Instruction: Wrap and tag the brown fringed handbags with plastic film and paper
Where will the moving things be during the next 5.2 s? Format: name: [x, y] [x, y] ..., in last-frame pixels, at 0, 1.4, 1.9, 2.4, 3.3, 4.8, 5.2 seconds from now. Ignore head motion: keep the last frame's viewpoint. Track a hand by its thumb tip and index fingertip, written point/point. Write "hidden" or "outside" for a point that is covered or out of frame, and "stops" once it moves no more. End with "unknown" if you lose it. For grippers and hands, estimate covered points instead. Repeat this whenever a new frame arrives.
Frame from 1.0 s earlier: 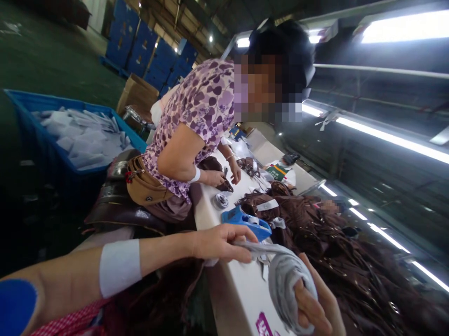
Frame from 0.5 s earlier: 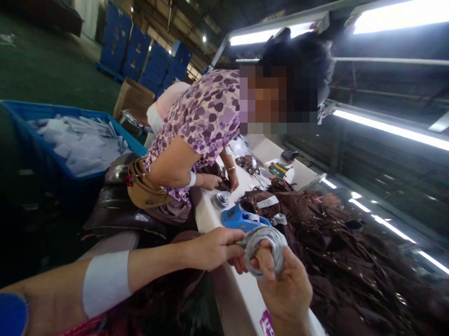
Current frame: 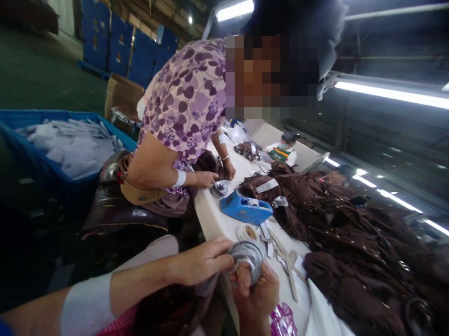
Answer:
coiled strap wrapped in white film: [246, 260] [265, 290] [262, 291] [266, 302] [256, 286] [246, 267] [245, 266]
small paper strip: hidden hidden hidden hidden hidden [301, 267] [299, 276]
left hand: [237, 264]/[242, 268] [258, 282]/[266, 277] [255, 278]/[265, 274] [260, 293]/[269, 291] [262, 276]/[266, 285] [246, 258]/[248, 272] [248, 257]/[246, 272]
right hand: [262, 260]/[247, 290] [283, 291]/[260, 310] [279, 294]/[268, 289] [274, 299]/[272, 287] [268, 286]/[265, 279] [306, 280]/[305, 287] [302, 280]/[294, 279]

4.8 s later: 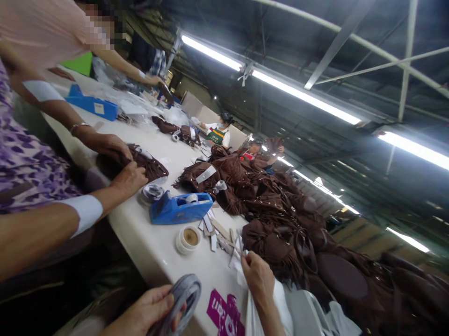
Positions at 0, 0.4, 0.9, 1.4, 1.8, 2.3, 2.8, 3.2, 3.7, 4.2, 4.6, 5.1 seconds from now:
coiled strap wrapped in white film: [181, 303] [178, 306] [181, 313] [193, 331] [192, 330] [197, 335] [205, 335] [204, 334] [207, 334] outside outside outside
small paper strip: [241, 246] [239, 261] [227, 289] [209, 330] [197, 333] [188, 310] [195, 320] [194, 316] [196, 311] [208, 326] outside [204, 326]
left hand: [180, 291]/[184, 305] [179, 293]/[181, 311] [183, 306]/[184, 306] outside/[192, 328] outside/[178, 283] outside/[179, 287] outside/[190, 288] outside/[188, 302] outside outside outside outside
right hand: [245, 257]/[244, 265] [242, 266]/[236, 265] unknown

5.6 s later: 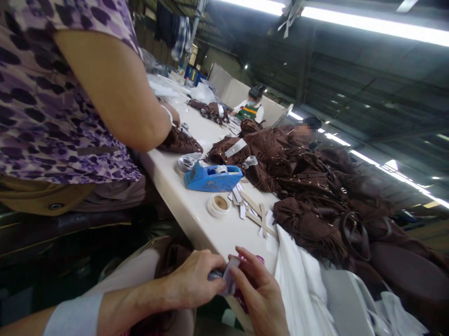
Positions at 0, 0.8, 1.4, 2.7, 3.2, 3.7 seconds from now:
coiled strap wrapped in white film: [223, 280] [222, 275] [222, 280] [215, 283] [207, 290] [206, 291]
small paper strip: [231, 271] [232, 273] [229, 264] [227, 272] [223, 283] [219, 288]
left hand: [222, 284]/[222, 287] [220, 290]/[221, 288] [220, 281]/[229, 282] [222, 280]/[222, 283] [213, 283]/[215, 281] [218, 282]/[219, 279]
right hand: [233, 268]/[233, 252] [230, 262]/[229, 264] [233, 260]/[226, 255] [231, 274]/[220, 271] [229, 288]/[216, 281] [229, 288]/[217, 275]

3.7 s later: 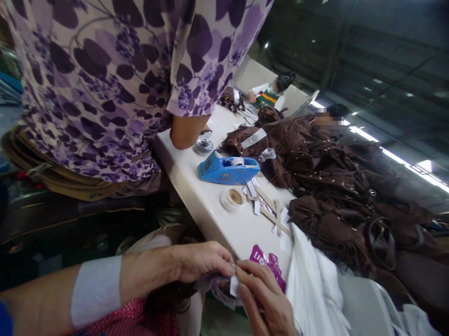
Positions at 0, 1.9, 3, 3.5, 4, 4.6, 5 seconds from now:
coiled strap wrapped in white film: [220, 287] [236, 281] [239, 273] [239, 275] [233, 263] [233, 267] [233, 270]
small paper strip: [234, 286] [239, 280] [243, 265] [244, 268] [238, 259] [239, 263] [238, 267]
left hand: [234, 280]/[233, 276] [241, 279]/[232, 281] [247, 271]/[240, 265] [247, 271]/[237, 265] [242, 262]/[233, 258] [244, 264]/[233, 263] [247, 270]/[234, 268]
right hand: [245, 287]/[233, 273] outside unknown

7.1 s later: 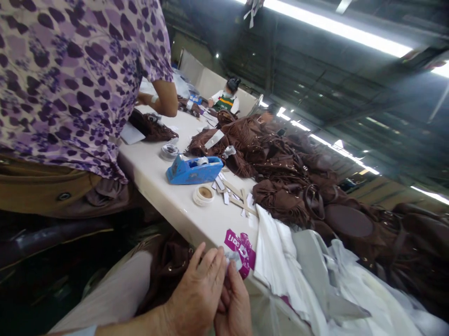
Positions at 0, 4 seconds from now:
coiled strap wrapped in white film: [232, 259] [93, 259]
brown fringed handbag: [168, 269] [158, 300]
left hand: [224, 293]/[228, 263] [137, 261]/[152, 259]
right hand: [233, 263]/[223, 267] [195, 297]/[192, 286]

